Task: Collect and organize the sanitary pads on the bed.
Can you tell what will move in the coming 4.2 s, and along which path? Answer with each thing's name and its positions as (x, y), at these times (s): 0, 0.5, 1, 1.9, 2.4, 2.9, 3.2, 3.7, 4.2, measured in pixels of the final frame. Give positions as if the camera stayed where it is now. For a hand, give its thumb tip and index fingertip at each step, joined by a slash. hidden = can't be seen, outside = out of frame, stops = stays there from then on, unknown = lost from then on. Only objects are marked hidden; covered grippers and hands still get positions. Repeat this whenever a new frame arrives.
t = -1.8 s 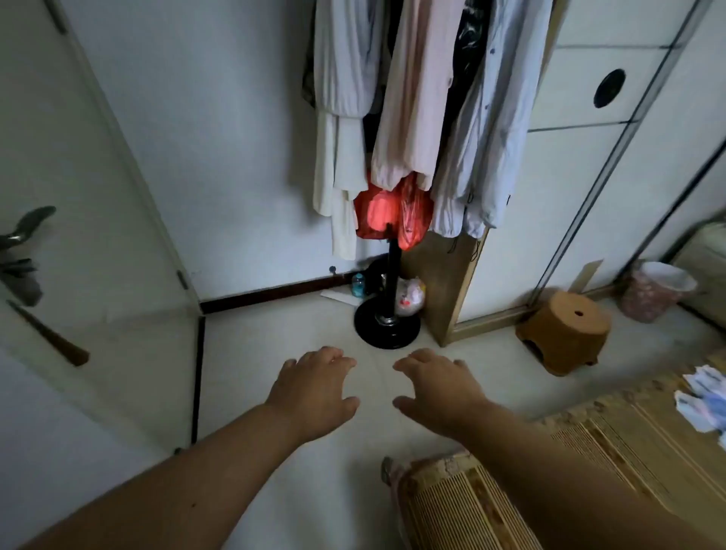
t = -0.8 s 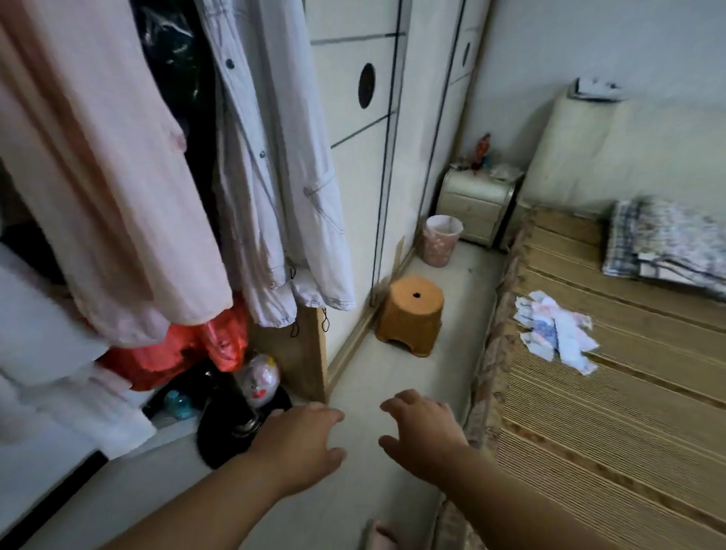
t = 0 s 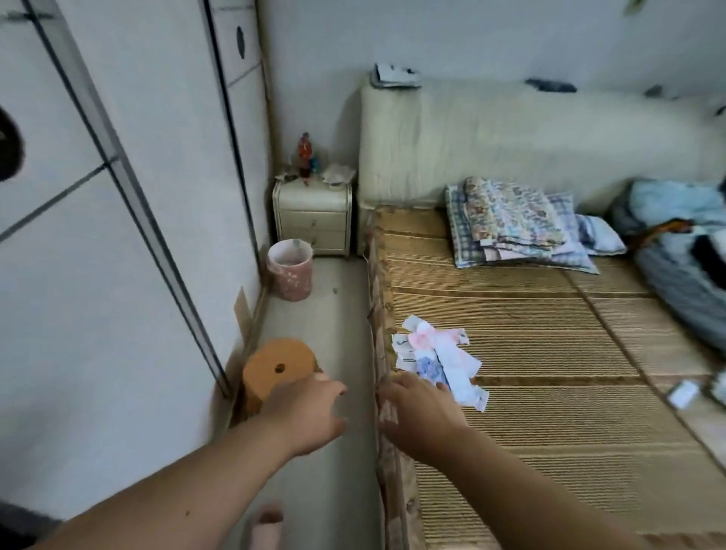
left hand: (351, 416)/(348, 382) (380, 299)/(385, 293) (447, 267)/(455, 265) (486, 254)/(503, 258) (469, 276)/(486, 280) (461, 340)/(476, 340) (452, 336)/(469, 336) (398, 323)/(417, 320) (422, 335)/(441, 330)
right hand: (379, 418)/(376, 389) (401, 311)/(409, 299) (462, 281)/(473, 274) (488, 264)/(507, 266) (472, 280)/(491, 281) (464, 349)/(481, 346) (458, 345)/(474, 342) (406, 334)/(423, 329) (431, 342)/(449, 343)

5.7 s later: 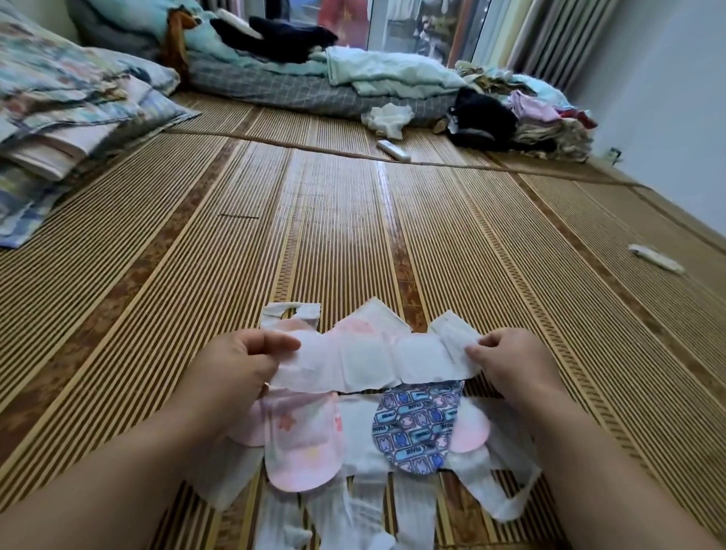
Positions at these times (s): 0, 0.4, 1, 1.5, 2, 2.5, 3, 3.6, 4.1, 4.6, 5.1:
pink floral pad with white backing: (383, 361) (390, 348) (370, 404) (368, 404) (371, 403) (371, 405) (358, 410) (367, 408) (384, 401) (376, 399) (375, 399)
left hand: (276, 356)/(303, 349) (255, 358)/(295, 329) (220, 409)/(271, 387) (223, 399)/(274, 374) (222, 402)/(271, 378) (223, 404)/(272, 383) (225, 401)/(273, 372) (251, 390)/(297, 364) (368, 373)/(382, 358) (321, 408)/(292, 408) (310, 400)/(302, 411)
right hand: (466, 343)/(469, 355) (500, 313)/(499, 322) (480, 382)/(479, 364) (440, 390)/(463, 395) (480, 378)/(481, 396) (465, 364)/(468, 390) (393, 350)/(393, 370) (402, 343)/(407, 361) (435, 357)/(443, 372) (431, 391)/(448, 400) (432, 392)/(448, 408)

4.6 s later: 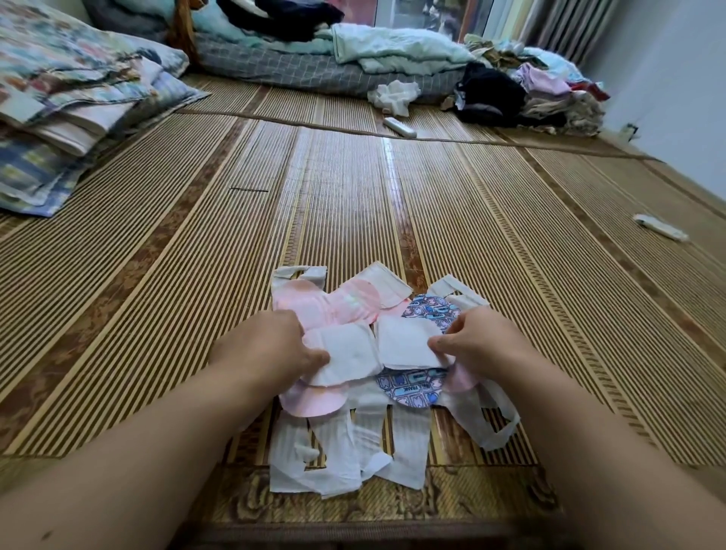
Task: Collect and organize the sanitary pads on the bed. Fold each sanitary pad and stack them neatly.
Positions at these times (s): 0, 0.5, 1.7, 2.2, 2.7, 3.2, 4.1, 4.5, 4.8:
pink floral pad with white backing: (377, 347) (376, 347) (339, 346) (344, 349) (216, 268) (189, 288) (182, 292) stops
pink floral pad with torn white loops: (314, 397) (314, 397) (314, 397) (314, 397) (314, 397) (314, 397) (306, 354) (303, 296) (307, 301)
left hand: (327, 353)/(301, 353) (316, 346)/(309, 355) (331, 329)/(338, 335) (358, 310)/(351, 331) (176, 270)/(188, 260) (153, 290)/(134, 262) (292, 367)/(320, 310) (287, 261)/(288, 296) (308, 250)/(316, 278)
right hand: (429, 342)/(444, 351) (430, 344)/(444, 357) (328, 344)/(343, 342) (350, 338)/(331, 342) (406, 290)/(400, 286) (408, 307)/(408, 298) (323, 318)/(324, 338) (341, 264)/(349, 234) (289, 283)/(321, 222)

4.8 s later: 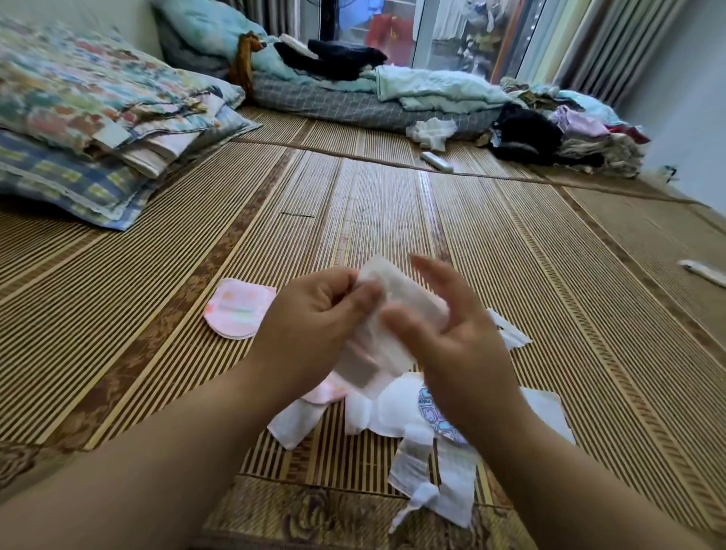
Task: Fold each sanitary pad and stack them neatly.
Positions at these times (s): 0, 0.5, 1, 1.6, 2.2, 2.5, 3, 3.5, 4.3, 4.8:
pink floral pad with torn white loops: (383, 329) (433, 293) (430, 361) (424, 395) (423, 395) (424, 396) (424, 395) (428, 377) (416, 352) (416, 333)
left hand: (379, 280)/(382, 306) (390, 374)/(388, 358) (323, 373)/(315, 376) (390, 359)/(386, 370) (364, 375)/(337, 373) (368, 404)/(343, 393) (361, 388)/(333, 411) (363, 375)/(344, 378) (423, 334)/(430, 331) (417, 318)/(389, 293)
right hand: (373, 311)/(395, 255) (494, 232)/(499, 234) (506, 340)/(509, 327) (469, 378)/(474, 358) (474, 382)/(474, 359) (473, 384)/(473, 360) (472, 383)/(473, 360) (484, 382)/(485, 355) (411, 318)/(413, 311) (434, 310)/(426, 302)

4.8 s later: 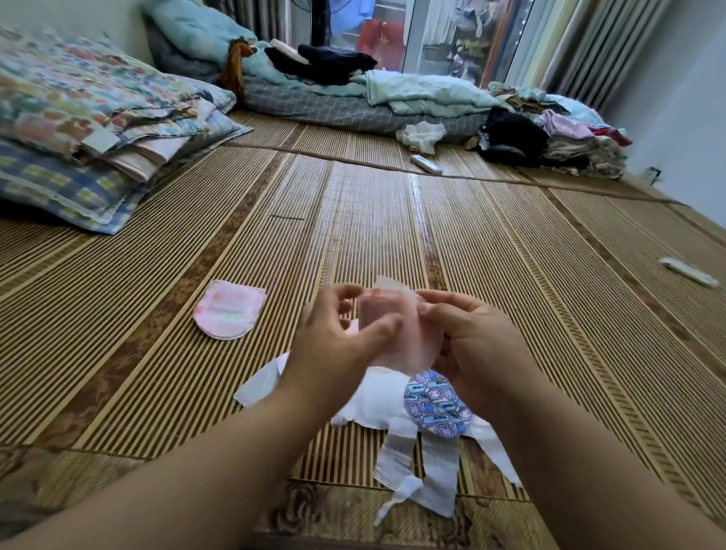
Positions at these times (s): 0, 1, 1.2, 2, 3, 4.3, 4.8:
pink floral pad with torn white loops: (397, 329) (237, 301) (238, 302) (225, 311) stops
pink floral pad with flat white flaps: (384, 335) (384, 335) (384, 335) (349, 340) (325, 297) (371, 399) (369, 401)
left hand: (398, 315)/(373, 291) (208, 290)/(200, 286) (208, 288)/(190, 278) (308, 379)/(315, 369) (259, 283)/(270, 263) (263, 381)/(238, 400) (290, 355)/(277, 369)
right hand: (416, 307)/(408, 300) (435, 304)/(432, 299) (438, 307)/(434, 302) (355, 360)/(358, 357) (378, 316)/(377, 326) (476, 406)/(477, 394) (395, 373)/(406, 381)

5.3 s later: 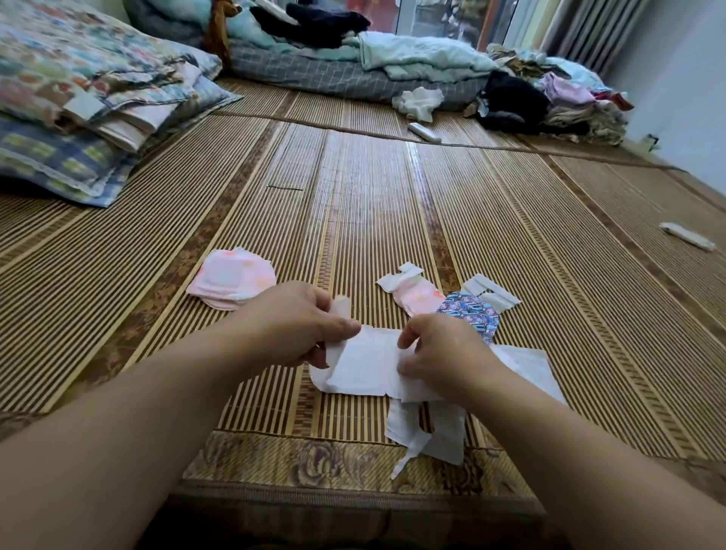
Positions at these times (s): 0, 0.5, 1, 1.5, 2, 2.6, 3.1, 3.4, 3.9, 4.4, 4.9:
pink floral pad with flat white flaps: (380, 363) (387, 363) (386, 363) (385, 336) (376, 353) (225, 259) (241, 259) (269, 265) stops
blue patterned pad: (468, 315) (468, 315) (468, 315) (468, 315) (468, 315) (468, 315) (468, 315) (468, 315) (474, 348) (504, 330) (471, 322)
left hand: (360, 322)/(346, 335) (338, 304)/(321, 319) (322, 361)/(307, 360) (367, 319)/(365, 327) (389, 335)/(371, 318) (205, 265)/(205, 246) (207, 262)/(190, 246) (289, 267)/(272, 241) (443, 456)/(431, 431) (417, 267)/(425, 289) (278, 265)/(298, 277)
right hand: (401, 357)/(395, 345) (434, 324)/(449, 338) (445, 373)/(460, 371) (401, 311)/(413, 320) (394, 334)/(359, 317) (418, 288)/(415, 287) (439, 278)/(434, 277) (466, 305)/(466, 293) (432, 406)/(421, 378) (459, 340)/(458, 354) (500, 314)/(500, 318)

